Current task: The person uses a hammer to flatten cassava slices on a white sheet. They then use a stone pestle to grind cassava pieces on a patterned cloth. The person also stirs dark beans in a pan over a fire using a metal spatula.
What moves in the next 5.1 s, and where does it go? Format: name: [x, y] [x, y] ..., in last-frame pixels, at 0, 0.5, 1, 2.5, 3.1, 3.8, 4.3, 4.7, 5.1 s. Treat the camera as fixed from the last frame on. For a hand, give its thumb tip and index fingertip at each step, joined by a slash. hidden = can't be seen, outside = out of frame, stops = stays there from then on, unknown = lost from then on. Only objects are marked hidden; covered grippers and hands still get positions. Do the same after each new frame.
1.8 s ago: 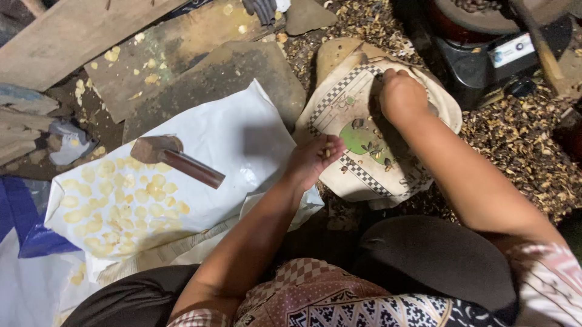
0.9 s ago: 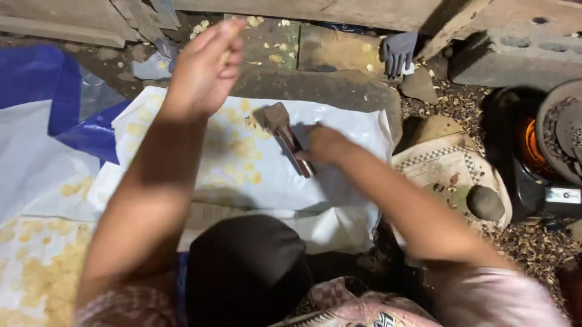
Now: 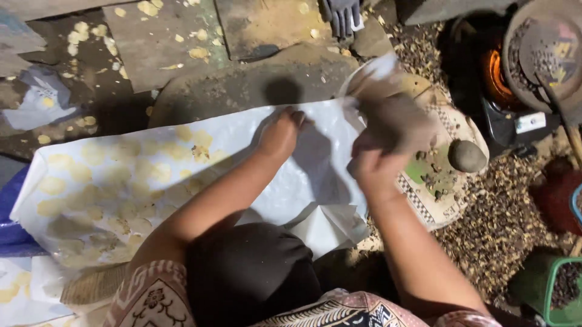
hammer with blocky head and brown handle: [391, 132] [336, 112] [346, 102] [312, 92] [292, 110] [316, 86] [269, 106] [265, 116] [269, 99]
left hand: [303, 123]/[300, 120] [256, 134]/[255, 123] [289, 127]/[283, 122] [265, 122]/[261, 100] [238, 150]/[237, 142] [255, 128]/[247, 107] [230, 143]/[226, 137] [235, 139]/[230, 138] [236, 131]/[234, 121]
right hand: [363, 129]/[351, 110] [324, 120]/[342, 119] [342, 111]/[345, 117] [303, 111]/[317, 92] [287, 126]/[304, 114] [308, 118]/[299, 122] [268, 123]/[284, 116] [262, 130]/[280, 120] [270, 129]/[272, 127]

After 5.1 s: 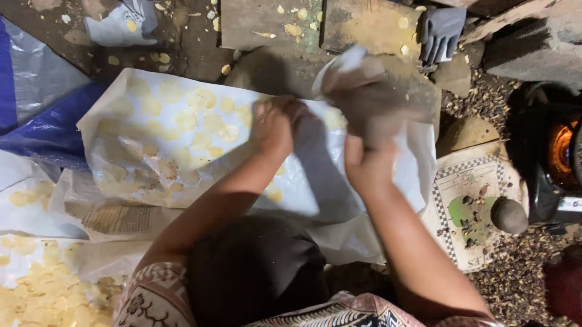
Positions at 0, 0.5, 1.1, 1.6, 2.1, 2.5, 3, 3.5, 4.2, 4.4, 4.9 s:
hammer with blocky head and brown handle: [373, 104] [347, 97] [330, 118] [324, 116] [329, 148] stops
small flattened yellow slice: [384, 132] [384, 132] [384, 132] [384, 132] [384, 132] [377, 121] [361, 115] hidden hidden hidden hidden
small flattened yellow slice: [380, 127] [380, 127] [380, 127] [380, 127] [380, 127] [380, 127] [380, 127] [380, 127] [386, 110] [387, 105] hidden
left hand: [301, 117]/[302, 106] [284, 115]/[275, 92] [282, 114]/[274, 89] [284, 111]/[277, 81] [278, 91]/[264, 61] [291, 127]/[280, 96] [290, 125]/[280, 93] [287, 124]/[277, 94] [289, 125]/[278, 95] [291, 120]/[280, 91] [289, 113]/[293, 92]
right hand: [355, 131]/[355, 130] [331, 115]/[355, 109] [325, 133]/[341, 129] [322, 134]/[338, 128] [378, 131]/[376, 127] [369, 125]/[374, 123] [366, 119]/[372, 114] [414, 89]/[412, 91] [391, 117]/[392, 119] [390, 101]/[389, 98] [477, 228]/[479, 207]

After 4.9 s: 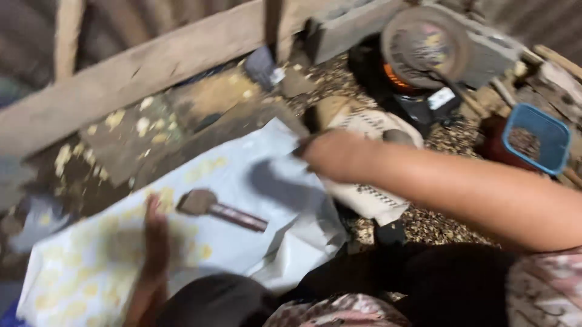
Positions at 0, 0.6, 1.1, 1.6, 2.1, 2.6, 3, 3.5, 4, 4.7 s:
round stone pestle: [397, 138] [397, 138] [397, 138] [397, 138] [397, 138] [397, 138] [397, 138] [383, 125] [451, 139] [434, 145]
perforated metal spatula with wooden handle: [441, 77] [472, 43] [444, 60] [465, 45] [432, 58] [433, 59] [432, 60] [413, 79] stops
apple-print cloth with checkered border: [373, 163] [373, 163] [373, 163] [373, 163] [373, 163] [373, 163] [373, 163] [363, 148] [384, 143] [399, 132]
left hand: [163, 216]/[160, 200] [284, 228]/[282, 185] [310, 205]/[309, 173] [302, 219]/[295, 190] [305, 216]/[300, 187] [311, 212]/[305, 185] [313, 209]/[308, 186] [322, 143]/[313, 132] [355, 135]/[338, 135] [353, 116]/[342, 105]
right hand: [311, 172]/[302, 159] [470, 83]/[469, 74] [441, 92]/[436, 89] [463, 86]/[467, 78] [438, 87]/[436, 84] [445, 99]/[441, 90] [444, 88]/[443, 84] [383, 137]/[377, 125] [453, 144]/[446, 130] [426, 153]/[418, 130]

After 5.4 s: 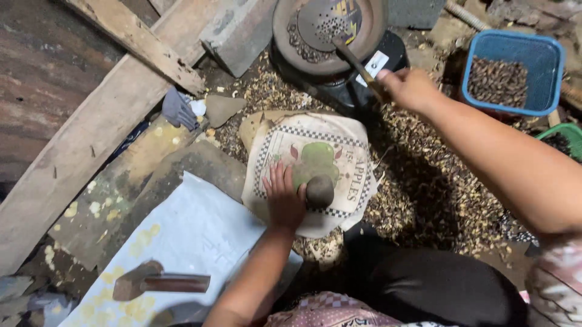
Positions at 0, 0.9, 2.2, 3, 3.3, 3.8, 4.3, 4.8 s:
perforated metal spatula with wooden handle: [345, 51] [348, 41] [342, 47] [349, 47] [356, 46] [352, 54] [335, 60] [336, 63]
right hand: [378, 77]/[389, 87] [381, 98]/[383, 83] [372, 91]/[373, 79] [384, 86]/[385, 76] [387, 85]/[388, 75] [386, 83]/[389, 81] [379, 95]/[380, 88] [385, 100]/[386, 89]

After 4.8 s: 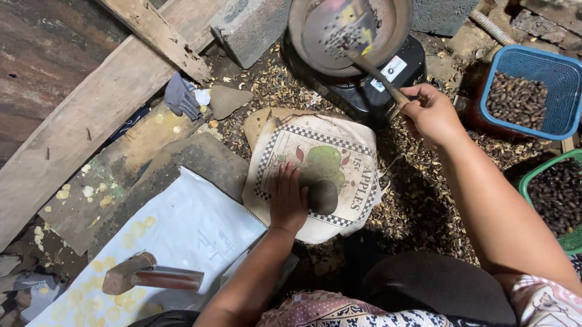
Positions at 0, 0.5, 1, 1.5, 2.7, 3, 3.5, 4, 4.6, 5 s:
round stone pestle: [323, 197] [323, 197] [323, 197] [323, 197] [326, 202] [340, 179] [329, 175] [327, 170] [298, 158] [305, 158]
perforated metal spatula with wooden handle: [358, 60] [346, 78] [375, 84] [383, 53] [356, 96] stops
left hand: [308, 187]/[299, 169] [299, 184]/[283, 167] [306, 179]/[297, 158] [300, 189]/[300, 181] [308, 187]/[302, 182] [304, 190]/[293, 179] [289, 187]/[287, 183] [315, 200]/[284, 175] [319, 206]/[274, 176] [313, 203]/[278, 174]
right hand: [404, 104]/[406, 93] [410, 125]/[405, 111] [434, 124]/[430, 112] [416, 81]/[417, 75] [321, 222]/[309, 198] [328, 194]/[325, 167] [325, 189]/[321, 164] [321, 184]/[320, 163] [294, 171]/[290, 149] [303, 174]/[298, 150]

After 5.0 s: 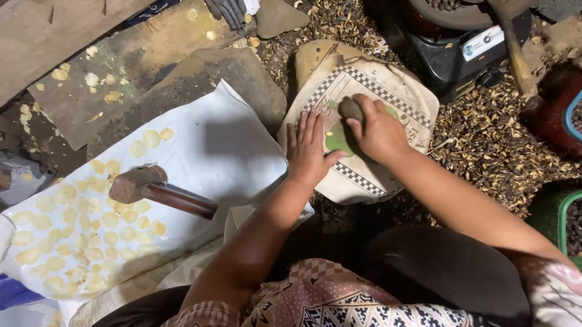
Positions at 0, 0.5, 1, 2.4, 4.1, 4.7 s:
hammer with blocky head and brown handle: [157, 191] [157, 191] [146, 187] [115, 149] [198, 182] [198, 182]
round stone pestle: [351, 110] [364, 119] [368, 123] stops
perforated metal spatula with wooden handle: [507, 32] [507, 32] hidden hidden outside [565, 4]
left hand: [346, 157]/[322, 115] [272, 109]/[278, 104] [11, 195]/[11, 191] [107, 187]/[86, 180] unknown
right hand: [351, 123]/[355, 96] [379, 135]/[379, 116] [161, 199]/[164, 174] [117, 163]/[130, 148] [527, 77]/[552, 37] [502, 82]/[515, 66]

